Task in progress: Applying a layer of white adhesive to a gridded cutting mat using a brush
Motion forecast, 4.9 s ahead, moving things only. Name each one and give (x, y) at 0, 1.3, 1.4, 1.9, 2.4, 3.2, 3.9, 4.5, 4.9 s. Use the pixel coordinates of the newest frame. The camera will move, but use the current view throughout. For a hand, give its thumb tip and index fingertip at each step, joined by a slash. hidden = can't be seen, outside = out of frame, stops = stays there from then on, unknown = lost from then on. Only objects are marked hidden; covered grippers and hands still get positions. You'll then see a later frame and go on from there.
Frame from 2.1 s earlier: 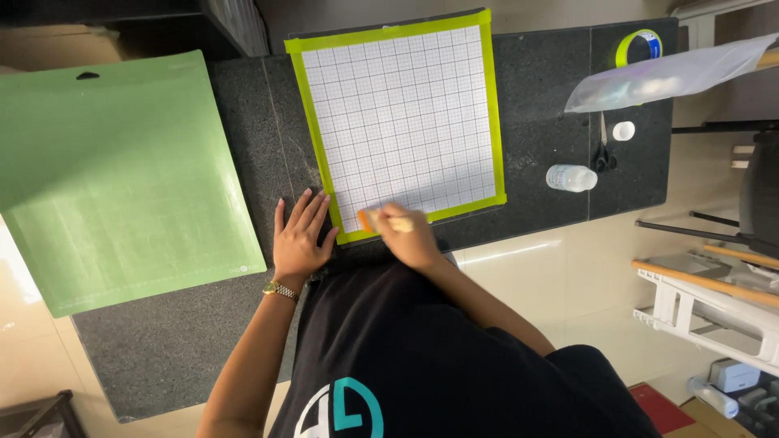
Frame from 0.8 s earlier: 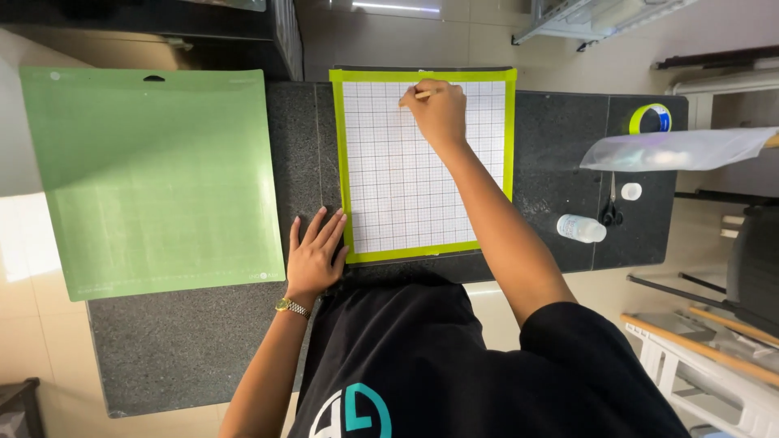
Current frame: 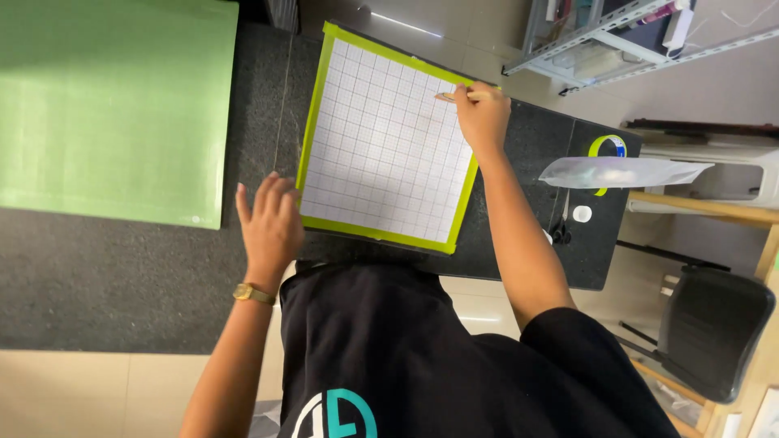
wooden flat brush with orange bristles: (467, 96) (450, 220) (468, 164) (459, 220) (503, 100) (487, 150) (452, 266) (477, 195) (487, 270)
left hand: (294, 202)/(297, 196) (410, 280)/(414, 249) (409, 281)/(414, 250) (408, 281)/(414, 248) (408, 275)/(414, 249) (400, 273)/(413, 249) (401, 270)/(414, 249) (391, 264)/(411, 250) (384, 272)/(406, 245)
right hand: (462, 90)/(460, 106) (440, 224)/(439, 225) (450, 173)/(453, 179) (454, 228)/(452, 224) (497, 100)/(498, 97) (479, 152)/(480, 154) (449, 260)/(449, 263) (474, 193)/(474, 193) (481, 264)/(485, 264)

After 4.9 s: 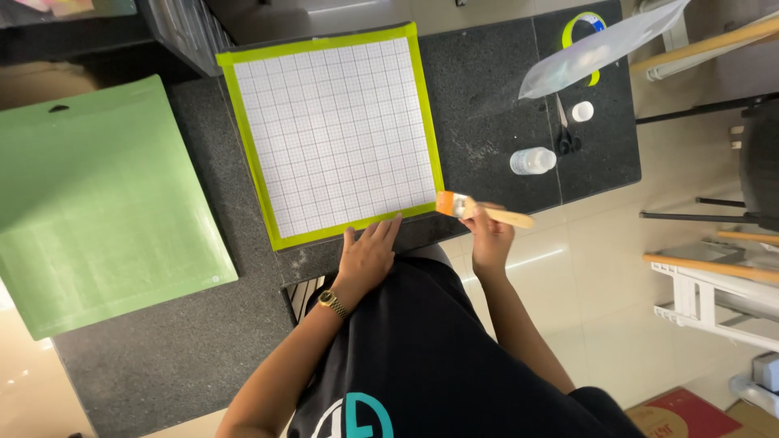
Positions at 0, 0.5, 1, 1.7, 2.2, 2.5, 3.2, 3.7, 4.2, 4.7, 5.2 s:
wooden flat brush with orange bristles: (484, 212) (462, 173) (481, 172) (313, 220) (445, 146) (347, 179) (304, 130) (320, 176) (300, 65) (338, 207) (316, 91)
left hand: (388, 254)/(398, 220) (257, 207)/(252, 195) (284, 192)/(269, 175) (312, 235)/(292, 188) (313, 233)/(292, 187) (314, 234)/(295, 188) (315, 236)/(297, 185) (314, 235)/(294, 185) (311, 236)/(293, 187) (315, 244)/(296, 194) (280, 187)/(253, 147)
right hand: (476, 208)/(480, 207) (457, 165)/(461, 168) (463, 166)/(471, 165) (318, 217)/(311, 206) (437, 144)/(435, 142) (334, 180)/(331, 174) (307, 137)/(300, 138) (322, 182)/(322, 189) (299, 71)/(295, 70) (338, 204)/(326, 209) (302, 99)/(308, 79)

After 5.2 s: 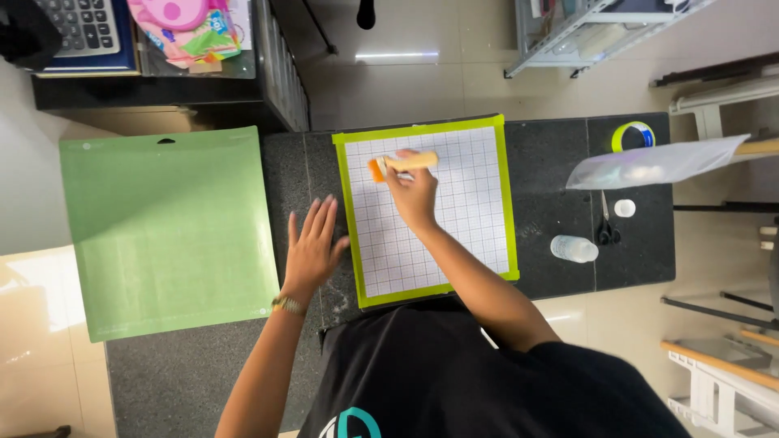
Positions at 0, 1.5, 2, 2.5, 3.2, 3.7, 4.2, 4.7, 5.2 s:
wooden flat brush with orange bristles: (403, 164) (515, 131) (390, 167) (393, 234) (383, 246) (454, 247) outside (685, 293) (447, 256)
left hand: (353, 241)/(335, 202) (347, 201)/(347, 174) (349, 200)/(348, 174) (350, 198)/(348, 173) (349, 198)/(348, 171) (347, 195)/(345, 169) (340, 199)/(335, 177) (335, 202)/(320, 187) (426, 320)/(425, 291)
right hand: (390, 169)/(399, 153) (506, 132)/(511, 125) (378, 169)/(372, 163) (388, 232)/(382, 233) (374, 247)/(370, 248) (438, 252)/(437, 236) outside (627, 267)/(659, 263) (441, 263)/(438, 256)

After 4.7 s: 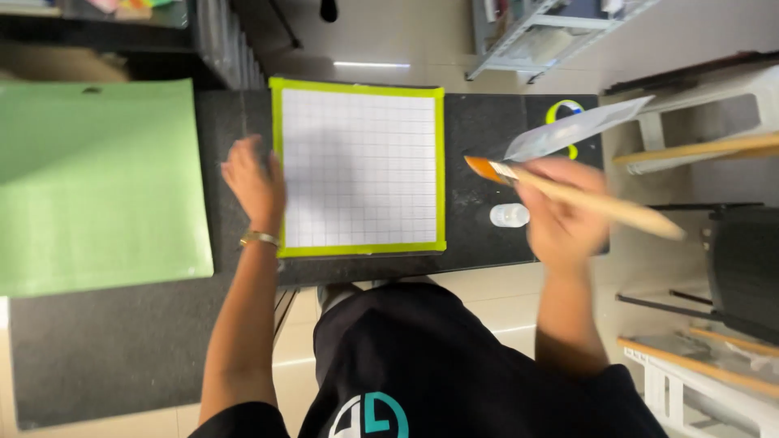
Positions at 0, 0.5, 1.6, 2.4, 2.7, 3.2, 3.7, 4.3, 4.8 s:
wooden flat brush with orange bristles: (570, 195) (383, 211) (366, 183) (335, 117) (323, 158) (391, 103) (404, 244) (408, 140) (434, 125)
left hand: (273, 156)/(257, 139) (366, 283)/(363, 250) (361, 274)/(363, 251) (363, 277)/(363, 253) (361, 277)/(364, 253) (358, 274)/(364, 251) (357, 272)/(367, 252) (367, 274)/(373, 254) (359, 270)/(374, 254)
right hand: (522, 177)/(547, 168) (378, 219)/(374, 211) (364, 186)/(360, 187) (332, 122)/(330, 125) (324, 158)/(320, 161) (391, 106)/(388, 110) (396, 244)/(392, 242) (403, 140)/(401, 142) (427, 124)/(428, 131)

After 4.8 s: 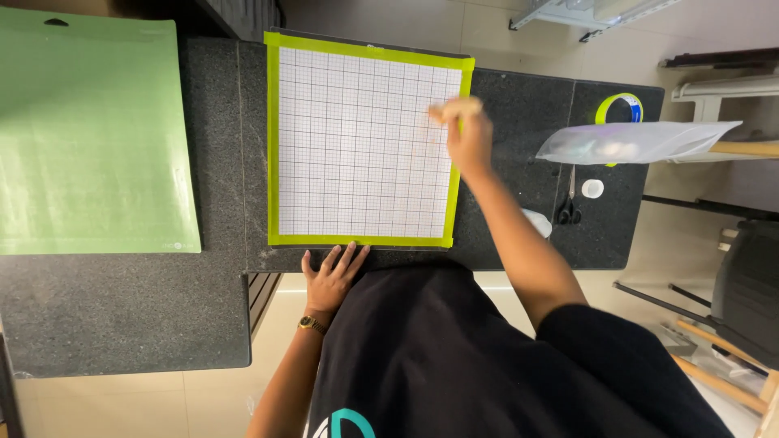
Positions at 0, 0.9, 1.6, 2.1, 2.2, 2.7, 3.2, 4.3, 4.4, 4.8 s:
wooden flat brush with orange bristles: (455, 111) (462, 102) (449, 230) (459, 243) (474, 246) (415, 232) (451, 221) (618, 280) (640, 288) (668, 264)
left hand: (352, 265)/(371, 249) (352, 266)/(370, 249) (358, 263)/(373, 247) (353, 259)/(372, 244) (352, 261)/(372, 247) (353, 265)/(382, 250) (305, 263)/(308, 239) (349, 236)/(347, 237) (395, 238)/(405, 229) (535, 251)/(520, 196)
right hand: (448, 108)/(448, 118) (459, 107)/(464, 115) (441, 230)/(441, 227) (448, 240)/(451, 237) (458, 241)/(465, 238) (411, 223)/(412, 225) (441, 216)/(450, 211) (613, 277)/(626, 268) (635, 287)/(644, 277) (657, 259)/(673, 254)

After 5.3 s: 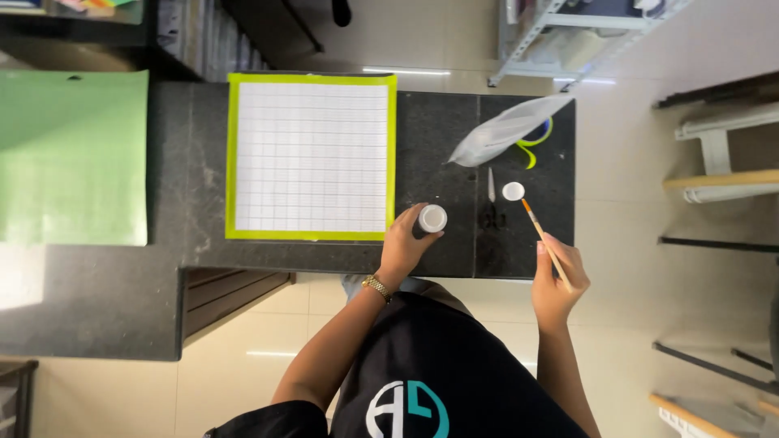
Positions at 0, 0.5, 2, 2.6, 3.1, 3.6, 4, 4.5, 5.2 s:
wooden flat brush with orange bristles: (547, 245) (472, 215) (407, 234) (409, 235) (399, 228) (317, 171) (381, 190) (553, 268) (562, 210)
small plastic bottle of white adhesive: (431, 219) (300, 162) (265, 97) (264, 99) (258, 132) (259, 170) (293, 180) (446, 204) (486, 206)
left hand: (441, 236)/(427, 205) (300, 177)/(291, 143) (257, 103)/(265, 78) (256, 105)/(266, 81) (254, 154)/(250, 126) (261, 191)/(260, 166) (296, 199)/(293, 170) (449, 221)/(448, 191) (485, 223)/(475, 176)
right hand: (542, 244)/(546, 236) (468, 212)/(468, 204) (403, 232)/(405, 221) (403, 233)/(407, 222) (393, 227)/(398, 217) (309, 169)/(309, 157) (384, 190)/(386, 179) (564, 275)/(558, 268) (568, 217)/(570, 208)

